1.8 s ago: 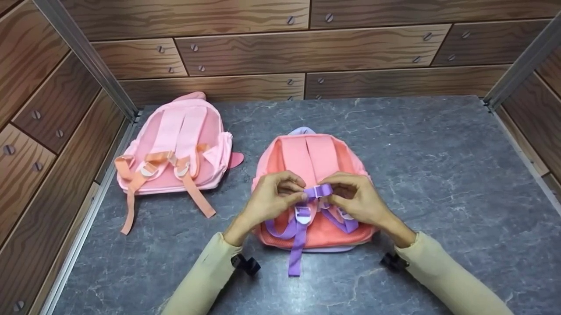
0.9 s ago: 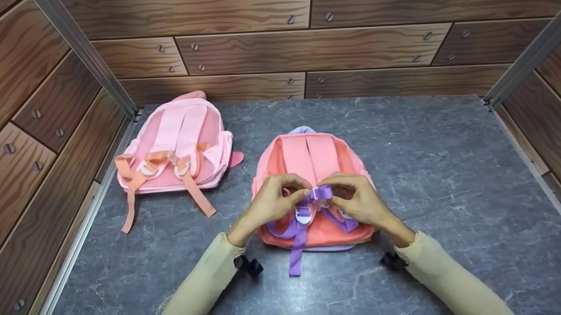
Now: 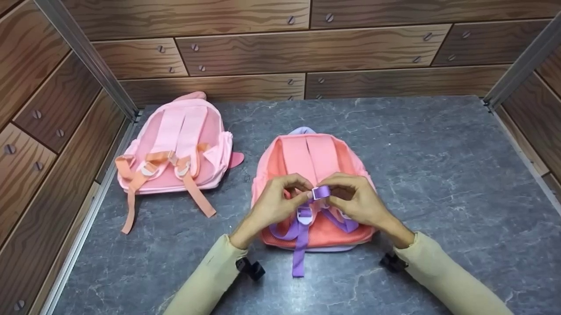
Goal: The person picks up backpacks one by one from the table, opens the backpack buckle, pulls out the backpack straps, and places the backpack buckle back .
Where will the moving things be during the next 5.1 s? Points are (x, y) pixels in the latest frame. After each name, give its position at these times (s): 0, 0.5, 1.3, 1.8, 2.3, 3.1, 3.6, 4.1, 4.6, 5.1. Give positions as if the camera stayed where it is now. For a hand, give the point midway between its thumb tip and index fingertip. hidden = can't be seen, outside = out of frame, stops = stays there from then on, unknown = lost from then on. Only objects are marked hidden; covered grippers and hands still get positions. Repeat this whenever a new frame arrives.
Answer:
right hand: (329, 196) (328, 197) (332, 193) (333, 192) (335, 191) (336, 191) (336, 191) (334, 197) (338, 194) (346, 191)

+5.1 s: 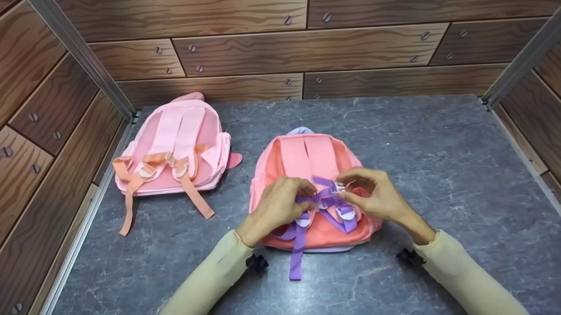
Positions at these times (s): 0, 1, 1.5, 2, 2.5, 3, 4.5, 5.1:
left hand: (323, 203) (318, 206) (315, 206) (315, 206) (314, 206) (315, 207) (268, 184) (265, 195)
right hand: (345, 192) (358, 191) (361, 188) (363, 191) (365, 190) (366, 190) (375, 183) (374, 189)

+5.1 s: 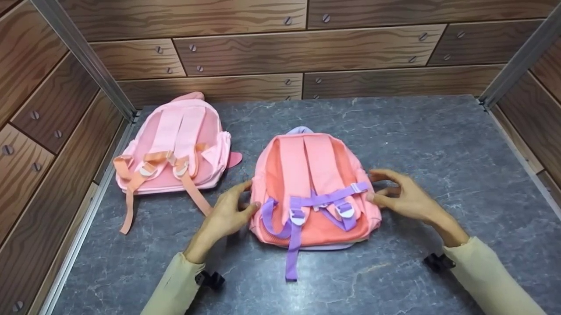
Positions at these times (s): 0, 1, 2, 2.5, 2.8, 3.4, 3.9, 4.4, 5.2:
coral backpack with purple straps: (314, 188) (327, 184) (360, 168) (375, 159) (383, 155) (401, 146) (410, 142) (420, 141) (423, 142)
left hand: (265, 194) (279, 189) (319, 189) (337, 180) (350, 179) (365, 168) (372, 160) (383, 158) (371, 157)
right hand: (373, 188) (383, 188) (417, 174) (435, 169) (442, 164) (459, 157) (467, 153) (474, 151) (487, 140)

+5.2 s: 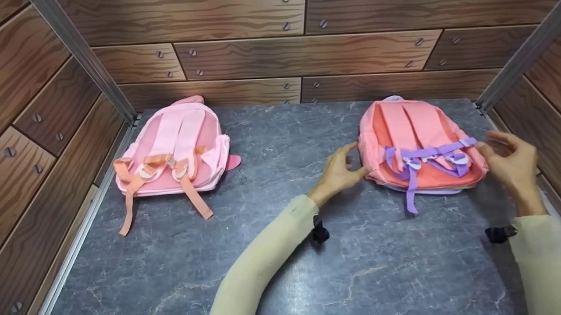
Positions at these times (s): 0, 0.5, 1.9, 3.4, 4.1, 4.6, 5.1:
light pink backpack with orange straps: (175, 150) (175, 150) (175, 150) (175, 150) (178, 150) (180, 152) (190, 154)
left hand: (368, 160) (342, 152) (225, 142) (137, 164) (141, 170) (145, 172) (156, 174)
right hand: (483, 143) (438, 131) (302, 153) (231, 166) (224, 169) (227, 171) (237, 175)

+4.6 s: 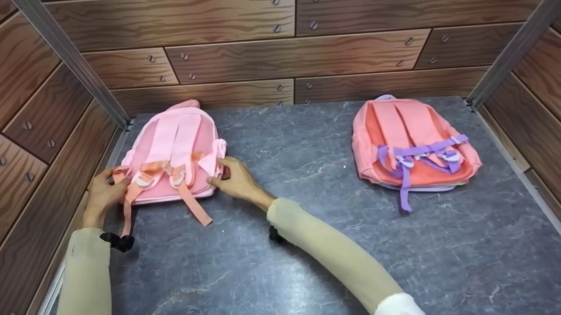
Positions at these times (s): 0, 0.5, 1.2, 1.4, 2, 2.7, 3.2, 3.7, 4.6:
light pink backpack with orange straps: (174, 156) (184, 158) (201, 163) (209, 164) (229, 168) (256, 171) (271, 174) (283, 179) (294, 190)
left hand: (139, 177) (151, 179) (167, 184) (173, 185) (195, 190) (224, 196) (237, 197) (248, 204) (255, 215)
right hand: (222, 174) (232, 177) (251, 183) (259, 185) (282, 191) (314, 196) (330, 199) (343, 204) (358, 218)

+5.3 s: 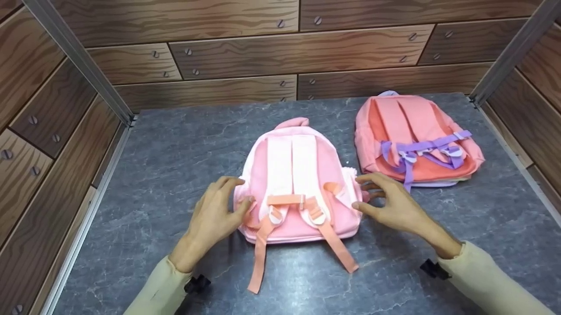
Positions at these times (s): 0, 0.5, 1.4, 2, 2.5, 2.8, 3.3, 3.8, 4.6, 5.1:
left hand: (257, 194) (285, 197) (312, 202) (306, 200) (303, 200) stops
right hand: (359, 197) (339, 195) (318, 203) (307, 205) stops

